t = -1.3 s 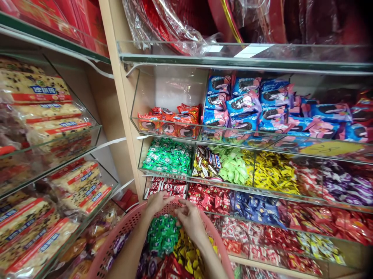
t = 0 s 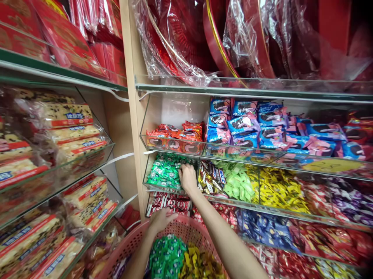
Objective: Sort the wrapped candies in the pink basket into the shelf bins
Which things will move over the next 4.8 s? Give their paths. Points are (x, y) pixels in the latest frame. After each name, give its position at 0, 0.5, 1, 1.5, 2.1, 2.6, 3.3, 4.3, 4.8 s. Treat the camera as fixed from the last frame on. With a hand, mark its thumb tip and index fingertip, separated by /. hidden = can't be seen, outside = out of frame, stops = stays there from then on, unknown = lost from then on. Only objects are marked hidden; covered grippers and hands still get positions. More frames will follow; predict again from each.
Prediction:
pink plastic basket of candies: (168, 256) (168, 257) (168, 258) (167, 259) (167, 269) (167, 267) (167, 253) (167, 253) (166, 256)
green wrapped candy: hidden hidden hidden (175, 168) (173, 172) (171, 232) hidden hidden hidden
right hand: (180, 170)/(179, 169) (177, 171)/(178, 173) (178, 175)/(177, 167) (176, 169)/(174, 167) (175, 175)/(172, 173) (175, 235)/(167, 233) (176, 176)/(178, 176) (177, 173)/(175, 172) (178, 177)/(180, 168)

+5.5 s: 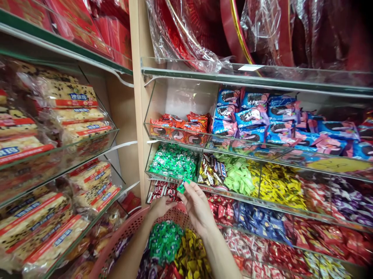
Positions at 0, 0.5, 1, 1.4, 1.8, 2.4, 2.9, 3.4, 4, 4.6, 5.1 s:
pink plastic basket of candies: (164, 249) (163, 253) (163, 254) (165, 250) (164, 241) (165, 240) (164, 242) (164, 242) (163, 249) (165, 247) (166, 240)
green wrapped candy: (182, 188) (179, 190) (175, 223) hidden hidden hidden hidden hidden hidden hidden hidden
green wrapped candy: hidden hidden hidden hidden hidden (176, 165) (178, 161) (178, 162) (171, 216) hidden hidden
right hand: (186, 184)/(187, 184) (185, 194)/(186, 194) (177, 222)/(180, 221) (178, 201)/(175, 197) (175, 167)/(172, 159) (175, 168)/(173, 161) (175, 163)/(176, 157) (175, 163)/(175, 158) (176, 218)/(169, 214) (170, 212)/(165, 209) (173, 160)/(174, 156)

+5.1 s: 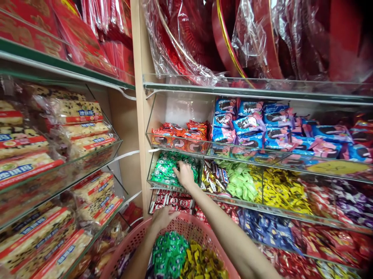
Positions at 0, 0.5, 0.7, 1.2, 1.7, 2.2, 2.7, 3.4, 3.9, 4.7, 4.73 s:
pink plastic basket of candies: (170, 253) (170, 257) (169, 260) (169, 268) (169, 264) (169, 257) (171, 248) (171, 242) (171, 244) (169, 252) (168, 252)
green wrapped candy: hidden hidden (175, 163) (185, 204) (184, 208) (177, 228) hidden hidden hidden hidden hidden
green wrapped candy: hidden hidden hidden hidden hidden hidden hidden (183, 163) (177, 177) (178, 183) (177, 183)
right hand: (175, 168)/(176, 163) (176, 169)/(176, 163) (176, 165)/(175, 160) (185, 207)/(186, 201) (187, 213)/(183, 203) (177, 225)/(176, 221) (182, 176)/(178, 175) (187, 169)/(183, 167) (180, 172)/(182, 173) (185, 183)/(187, 183) (185, 184)/(187, 184)

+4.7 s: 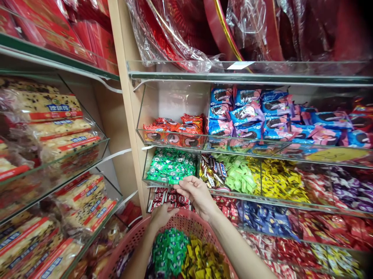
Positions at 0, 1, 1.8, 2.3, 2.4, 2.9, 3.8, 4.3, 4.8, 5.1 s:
pink plastic basket of candies: (168, 251) (168, 267) (169, 264) (171, 261) (171, 261) (171, 265) (170, 277) (170, 273) stops
green wrapped candy: (173, 181) (176, 193) hidden hidden hidden hidden hidden hidden hidden hidden
green wrapped candy: hidden hidden hidden hidden hidden (169, 165) (175, 236) hidden hidden hidden
right hand: (181, 182)/(184, 181) (182, 194)/(181, 189) (177, 219)/(175, 214) (171, 174)/(168, 168) (169, 174)/(168, 168) (169, 169)/(168, 170) (175, 231)/(179, 235) (175, 221)/(173, 224) (174, 177)/(175, 174) (177, 170)/(175, 172)

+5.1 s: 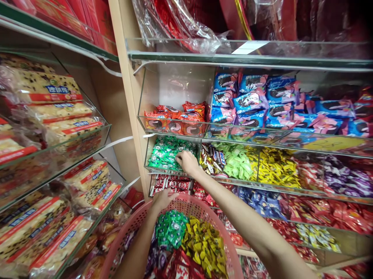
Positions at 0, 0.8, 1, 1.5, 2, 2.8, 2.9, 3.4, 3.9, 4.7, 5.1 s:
pink plastic basket of candies: (172, 244) (171, 246) (171, 246) (170, 249) (170, 247) (171, 243) (171, 243) (170, 245) (168, 247) (167, 255) (165, 256)
green wrapped candy: (177, 159) (171, 169) (172, 172) (175, 202) hidden hidden hidden hidden hidden hidden hidden
green wrapped candy: hidden hidden hidden hidden hidden (181, 157) (180, 160) (177, 175) (195, 185) (186, 196) (182, 199)
right hand: (177, 158)/(176, 159) (175, 169)/(178, 171) (177, 171)/(178, 174) (178, 199)/(181, 201) unknown

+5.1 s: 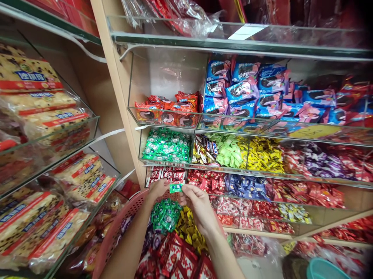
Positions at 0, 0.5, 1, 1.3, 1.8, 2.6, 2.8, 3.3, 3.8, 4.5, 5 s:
pink plastic basket of candies: (162, 239) (163, 238) (163, 231) (164, 228) (165, 221) (164, 223) (163, 222) (165, 220) (165, 220) (165, 225) (164, 228)
green wrapped candy: (176, 188) (176, 205) hidden hidden hidden hidden hidden hidden hidden hidden hidden
green wrapped candy: hidden hidden hidden hidden (167, 148) (169, 186) (169, 201) hidden hidden hidden hidden
green wrapped candy: hidden hidden hidden hidden hidden hidden hidden hidden (152, 147) (166, 159) (166, 182)
right hand: (183, 187)/(180, 188) (177, 201)/(177, 207) unknown

